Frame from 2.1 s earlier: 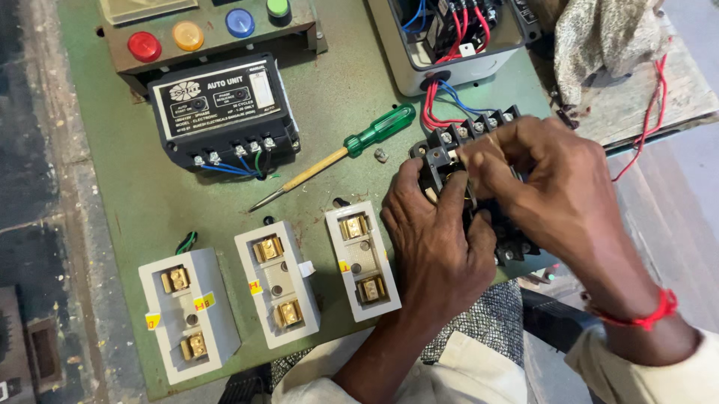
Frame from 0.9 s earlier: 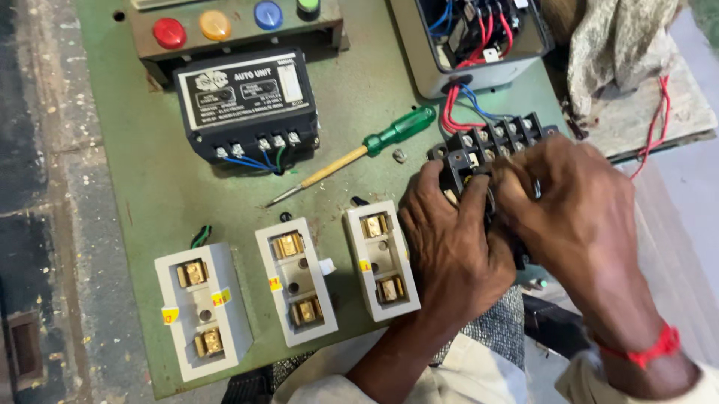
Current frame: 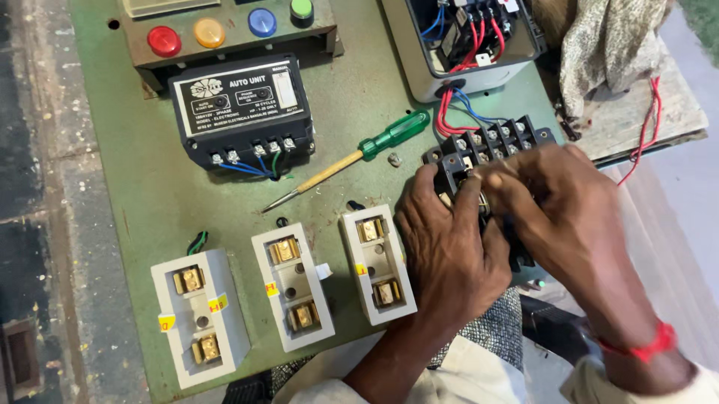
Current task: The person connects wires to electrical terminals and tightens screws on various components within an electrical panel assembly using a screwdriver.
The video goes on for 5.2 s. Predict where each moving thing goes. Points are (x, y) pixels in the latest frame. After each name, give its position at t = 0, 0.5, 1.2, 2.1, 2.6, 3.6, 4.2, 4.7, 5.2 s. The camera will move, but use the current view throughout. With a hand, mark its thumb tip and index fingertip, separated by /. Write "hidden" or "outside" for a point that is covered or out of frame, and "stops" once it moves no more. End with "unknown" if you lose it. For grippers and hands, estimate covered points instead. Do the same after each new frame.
left hand: (496, 227)/(473, 173) (494, 224)/(475, 170) (494, 225)/(475, 181) (497, 225)/(467, 177) (493, 228)/(479, 189) (486, 223)/(468, 185) (489, 222)/(467, 181) (493, 220)/(463, 178) (487, 223)/(461, 184)
right hand: (497, 179)/(511, 172) (500, 176)/(505, 173) (516, 157)/(521, 158) (576, 172)/(576, 159) (497, 186)/(499, 175) (495, 200)/(486, 174) (503, 214)/(486, 177) (491, 221)/(480, 176) (486, 228)/(475, 177)

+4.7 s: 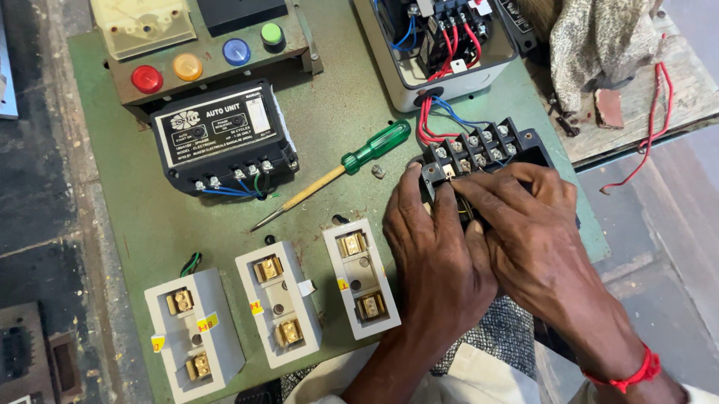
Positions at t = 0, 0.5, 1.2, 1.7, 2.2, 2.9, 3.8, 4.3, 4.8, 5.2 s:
small metal terminal screw: (377, 171) (377, 171) (377, 171) (377, 171) (400, 184) (437, 207) (482, 230) (480, 227) (475, 208) (463, 169)
left hand: (477, 224)/(445, 184) (472, 228)/(445, 190) (469, 236)/(448, 195) (494, 312)/(486, 257) (349, 238)/(346, 221) (417, 229)/(422, 211) (486, 241)/(496, 235) (481, 238)/(492, 227) (462, 222)/(465, 200) (489, 237)/(454, 194)
right hand: (477, 225)/(460, 181) (474, 232)/(457, 182) (475, 234)/(458, 185) (494, 225)/(471, 190) (387, 196)/(382, 167) (438, 236)/(441, 207) (500, 251)/(500, 224) (495, 251)/(496, 221) (494, 230)/(494, 201) (480, 182)/(477, 162)

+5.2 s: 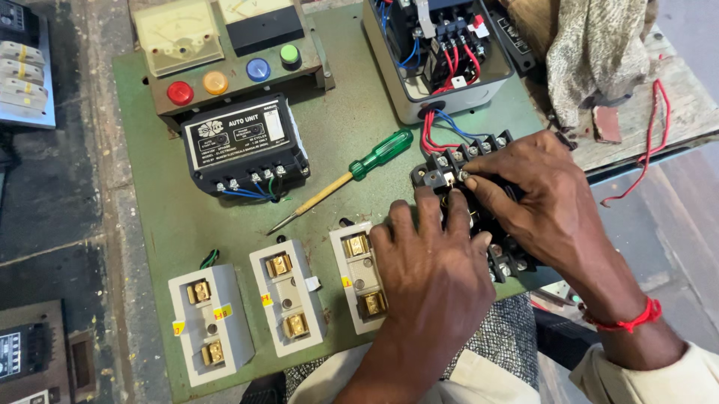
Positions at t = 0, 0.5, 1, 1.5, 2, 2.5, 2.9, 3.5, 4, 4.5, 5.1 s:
right hand: (475, 184)/(472, 165) (468, 194)/(459, 166) (464, 191)/(452, 168) stops

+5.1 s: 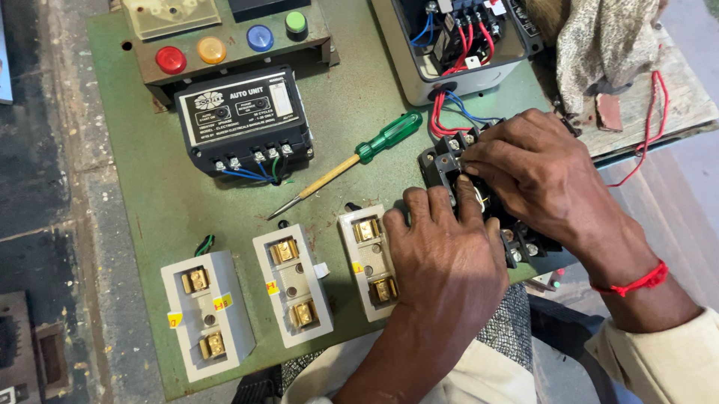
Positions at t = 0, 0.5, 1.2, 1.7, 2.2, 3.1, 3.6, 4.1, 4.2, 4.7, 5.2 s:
right hand: (477, 176)/(470, 156) (476, 178)/(466, 156) (481, 179)/(465, 155) (471, 179)/(468, 158) (475, 178)/(471, 157) (484, 176)/(468, 152) (477, 177)/(473, 154) (486, 175)/(468, 155) (481, 179)/(472, 153) (493, 176)/(470, 154) (493, 176)/(467, 150)

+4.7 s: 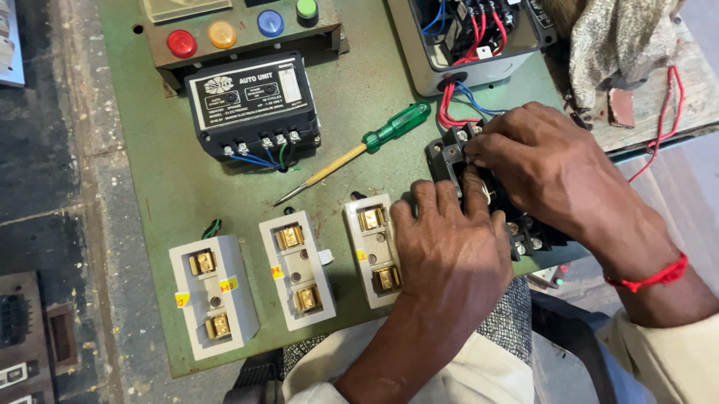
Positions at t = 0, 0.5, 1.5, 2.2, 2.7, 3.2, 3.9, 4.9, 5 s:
green-handled screwdriver: (359, 149) (359, 149) (359, 149) (359, 149) (359, 149) (359, 149) (359, 149) (410, 137) (452, 127)
left hand: (504, 218)/(466, 171) (503, 220)/(467, 175) (505, 221)/(466, 179) (506, 222)/(466, 180) (507, 222)/(467, 181) (507, 222)/(467, 176) (507, 223)/(467, 176) (513, 227)/(473, 178) (510, 235)/(470, 179)
right hand: (501, 168)/(478, 146) (501, 168)/(475, 141) (493, 169)/(479, 150) (495, 165)/(478, 149) (495, 165)/(479, 144) (493, 165)/(483, 142) (496, 169)/(477, 148) (457, 147)/(458, 118) (489, 130)/(497, 95)

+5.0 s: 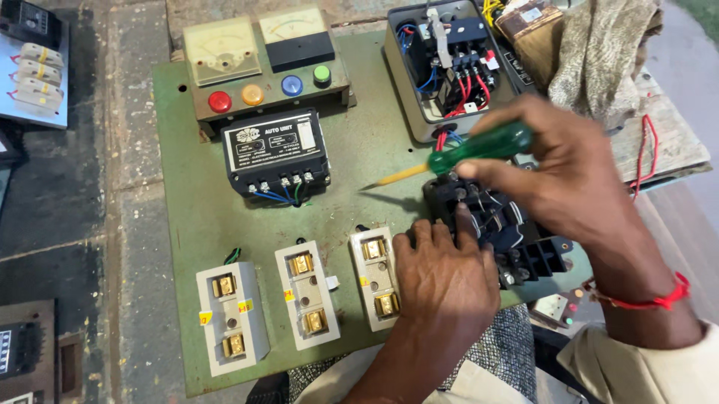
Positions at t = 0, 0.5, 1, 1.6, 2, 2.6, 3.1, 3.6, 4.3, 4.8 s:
green-handled screwdriver: (433, 165) (447, 133) (591, 104) (582, 132) (570, 136) (548, 134) (536, 126) (526, 125) (521, 127) (532, 127)
right hand: (463, 167)/(468, 141) (431, 149)/(440, 133) (545, 116)/(533, 126) (538, 144)/(526, 156) (525, 149)/(511, 159) (489, 162)/(499, 155) (479, 162)/(491, 157) (483, 166)/(485, 152) (473, 164)/(481, 156) (490, 169)/(489, 162)

